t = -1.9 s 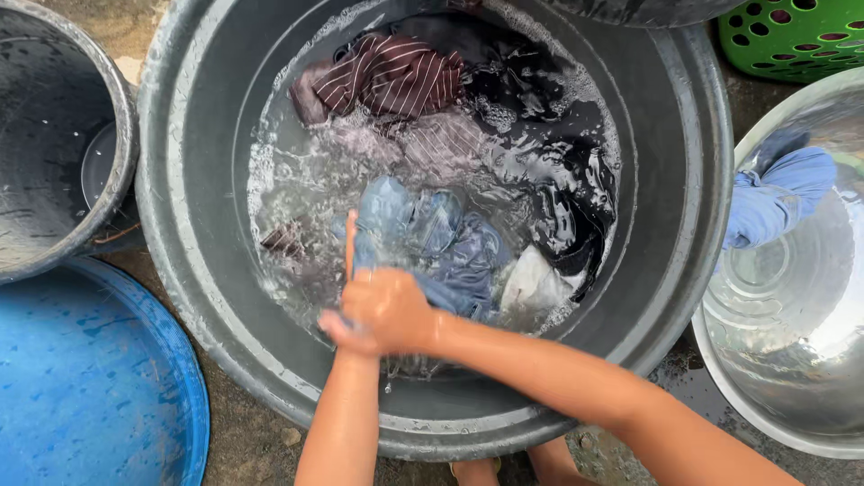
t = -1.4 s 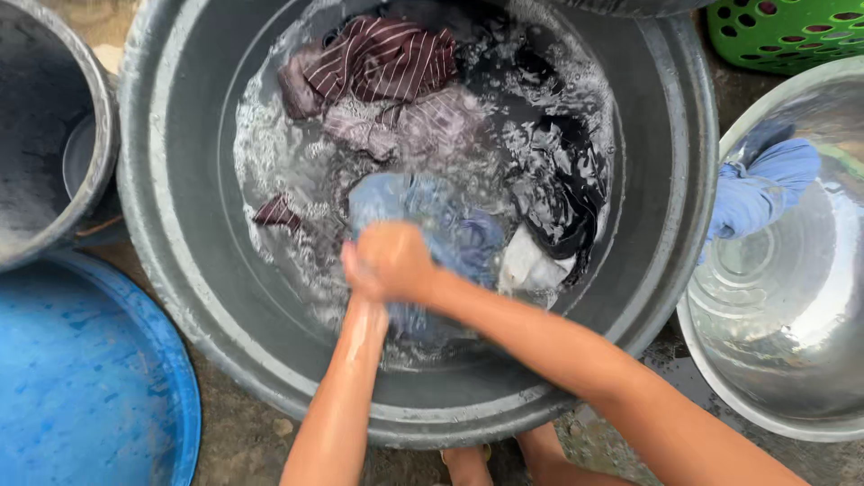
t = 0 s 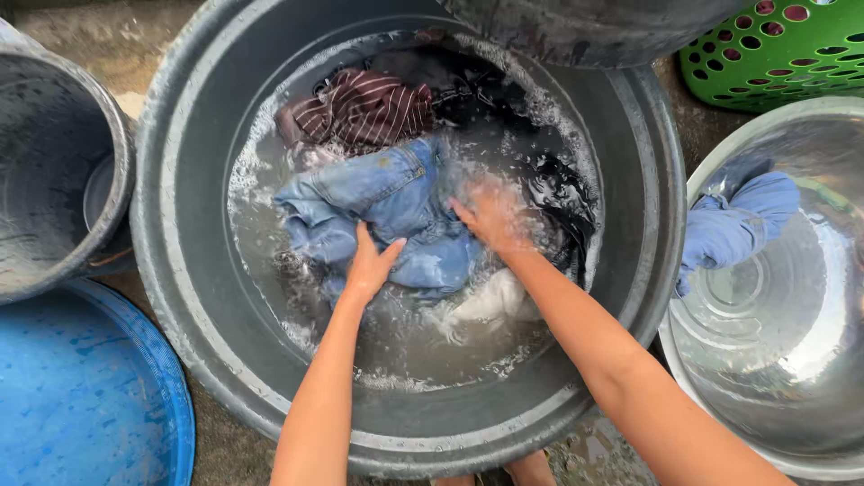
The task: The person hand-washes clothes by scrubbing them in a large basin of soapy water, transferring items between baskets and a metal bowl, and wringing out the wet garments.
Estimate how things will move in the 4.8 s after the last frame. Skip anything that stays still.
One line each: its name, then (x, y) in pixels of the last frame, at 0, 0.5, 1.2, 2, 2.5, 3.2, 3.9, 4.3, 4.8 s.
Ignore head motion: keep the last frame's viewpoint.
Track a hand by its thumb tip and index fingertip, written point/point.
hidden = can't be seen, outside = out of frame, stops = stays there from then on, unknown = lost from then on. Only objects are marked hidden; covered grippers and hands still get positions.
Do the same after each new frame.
blue denim shorts: (385, 216) (385, 260) (375, 264) (354, 225) (393, 197) (358, 207) (392, 232) (393, 227) (385, 170)
left hand: (397, 235)/(358, 216) (334, 264)/(371, 245) (314, 255)/(344, 238) (190, 230)/(187, 194) (425, 282)/(417, 243) (325, 222)/(304, 213) (325, 250)/(338, 245) (392, 303)/(361, 224) (345, 229)/(304, 199)
right hand: (447, 200)/(466, 184) (323, 344)/(339, 327) (427, 196)/(438, 199) (512, 228)/(508, 183) (508, 257)/(498, 239) (438, 245)/(456, 187) (446, 176)/(454, 178) (426, 236)/(455, 192) (447, 143)/(454, 95)

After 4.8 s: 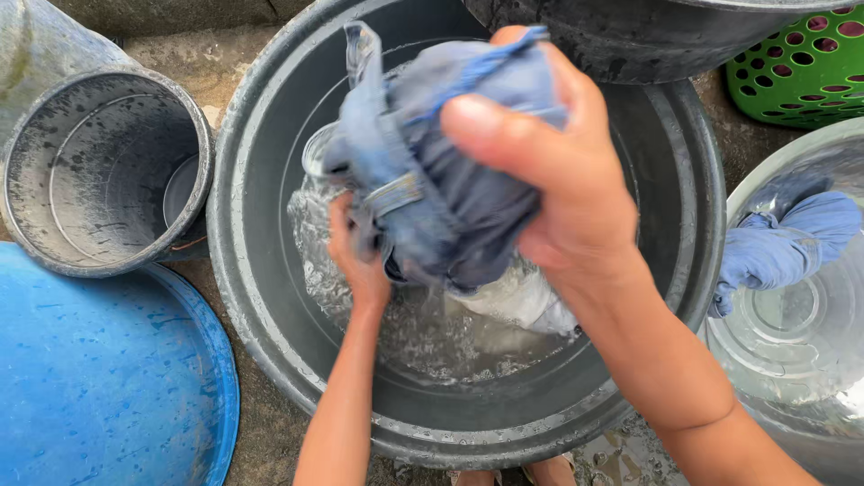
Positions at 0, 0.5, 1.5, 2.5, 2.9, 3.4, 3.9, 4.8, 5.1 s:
blue denim shorts: (432, 169) (408, 172) (477, 233) (436, 214) (442, 272) (336, 247) (336, 331) (365, 291) (323, 332)
left hand: (391, 224)/(359, 196) (426, 177)/(370, 132) (398, 272)/(416, 224) (518, 233)/(527, 225) (509, 290)/(468, 261) (349, 243)/(367, 274) (430, 231)/(393, 233) (485, 219)/(412, 217) (453, 434)/(448, 381)
right hand: (484, 135)/(492, 102) (507, 211)/(461, 233) (509, 187)/(481, 179) (497, 200)/(488, 193) (459, 242)/(435, 230) (379, 341)/(386, 317) (344, 351)/(331, 342) (437, 377)/(416, 354) (533, 213)/(507, 212)

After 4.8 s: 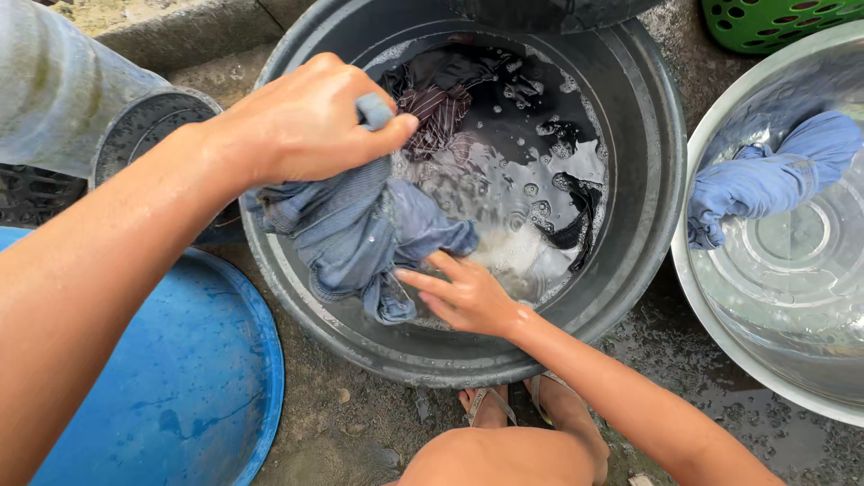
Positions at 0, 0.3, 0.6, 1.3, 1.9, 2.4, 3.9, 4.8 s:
blue denim shorts: (358, 223) (331, 240) (333, 224) (411, 196) (341, 261) (407, 282) (817, 265) (817, 265)
maroon striped garment: (435, 115) (435, 115) (435, 115) (435, 115) (435, 115) (435, 115) (435, 115) (422, 230)
left hand: (407, 130)/(363, 143) (415, 303)/(413, 269) (338, 323)/(330, 314) (389, 197)/(386, 212) (367, 170)/(390, 166) (454, 201)/(451, 195) (540, 158)/(526, 141) (433, 196)/(422, 171)
right hand: (432, 296)/(411, 276) (484, 140)/(463, 143) (358, 163)/(359, 174) (488, 164)/(437, 145) (303, 358)/(321, 360) (356, 331)/(341, 326) (799, 145)/(829, 123) (459, 262)/(452, 249)

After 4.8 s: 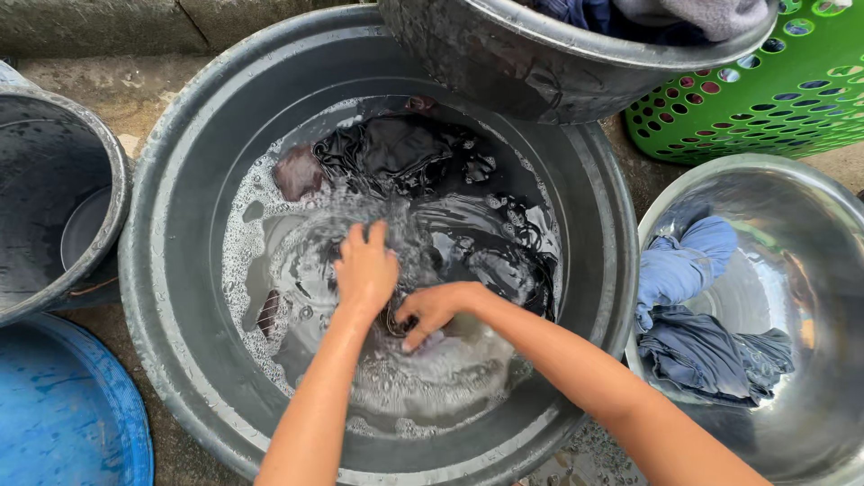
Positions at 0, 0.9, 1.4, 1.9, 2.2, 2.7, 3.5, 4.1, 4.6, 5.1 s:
black shorts: (398, 151) (425, 208) (376, 274) (318, 288) (296, 300) (308, 297) (364, 196) (398, 246) (410, 144) (403, 293)
brown garment: (298, 173) (298, 173) (298, 173) (391, 210) (443, 229) (443, 229) (473, 186) stops
maroon striped garment: (394, 313) (331, 192) stops
left hand: (388, 254)/(377, 223) (364, 239)/(376, 237) (331, 273)/(357, 263) (381, 300)/(367, 264) (248, 340)/(265, 323) (254, 291)/(265, 279) (263, 205)/(253, 172) (353, 242)/(361, 222) (320, 110)/(329, 90) (391, 262)/(385, 276)
right hand: (411, 332)/(401, 313) (459, 235)/(464, 225) (378, 229)/(399, 243) (411, 231)/(409, 216) (515, 167)/(527, 153) (440, 252)/(448, 244) (474, 135)/(450, 134) (456, 235)/(439, 217) (490, 112)/(426, 102) (460, 290)/(453, 279)

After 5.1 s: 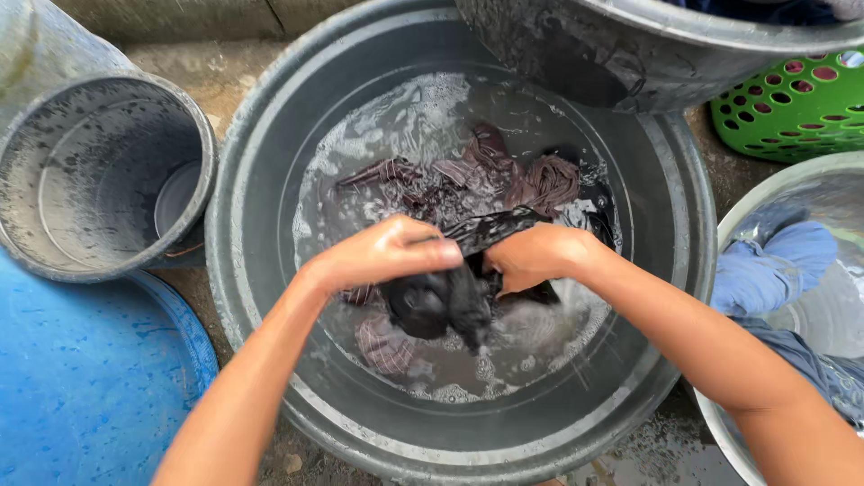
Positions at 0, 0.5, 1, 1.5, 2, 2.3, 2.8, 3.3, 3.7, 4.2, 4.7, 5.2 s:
black shorts: (445, 283) (451, 239) (426, 239) (306, 213) (409, 269) (398, 241) (410, 235) (399, 222) (379, 203) (423, 276) (440, 251) (462, 195)
left hand: (436, 251)/(429, 266) (439, 307)/(425, 289) (418, 248)/(422, 232) (216, 191)/(256, 173) (358, 244)/(392, 231) (296, 240)/(349, 224) (285, 228)/(325, 218) (254, 241)/(369, 201) (301, 227)/(335, 219) (403, 256)/(390, 255) (448, 291)/(412, 232) (424, 234)/(381, 159)
right hand: (502, 286)/(495, 274) (486, 270)/(488, 259) (405, 162)/(413, 117) (528, 161)/(500, 149) (379, 243)/(399, 244) (494, 193)/(502, 177) (531, 176)/(517, 181) (457, 266)/(453, 204) (396, 246)/(409, 242) (436, 220)/(454, 229) (445, 232)/(456, 227) (542, 181)/(520, 172)

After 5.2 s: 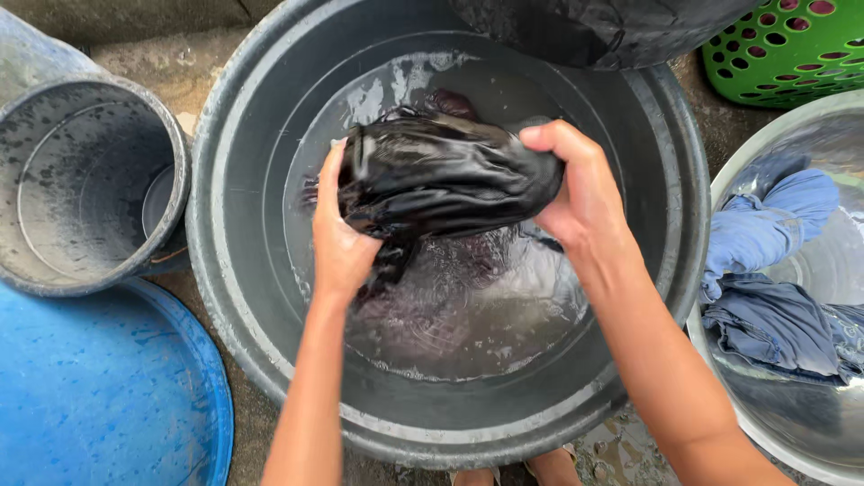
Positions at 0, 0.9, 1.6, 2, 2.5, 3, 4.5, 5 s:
black shorts: (439, 175) (403, 255) (448, 312) (479, 321) outside (826, 179) stops
brown garment: (466, 250) (466, 250) (466, 250) (466, 250) (466, 250) (466, 250) (447, 227) (452, 237)
left hand: (404, 221)/(348, 146) (352, 236)/(384, 219) (463, 269)/(453, 278) (502, 285)/(491, 285) (588, 167)/(589, 175) (509, 228)/(524, 188) (401, 244)/(381, 226) (443, 275)/(447, 272)
right hand: (523, 151)/(499, 143) (415, 244)/(426, 240) (399, 391)/(397, 380) (409, 387)/(410, 385) outside (594, 132)/(584, 108) (537, 195)/(536, 183) (458, 165)/(455, 166)

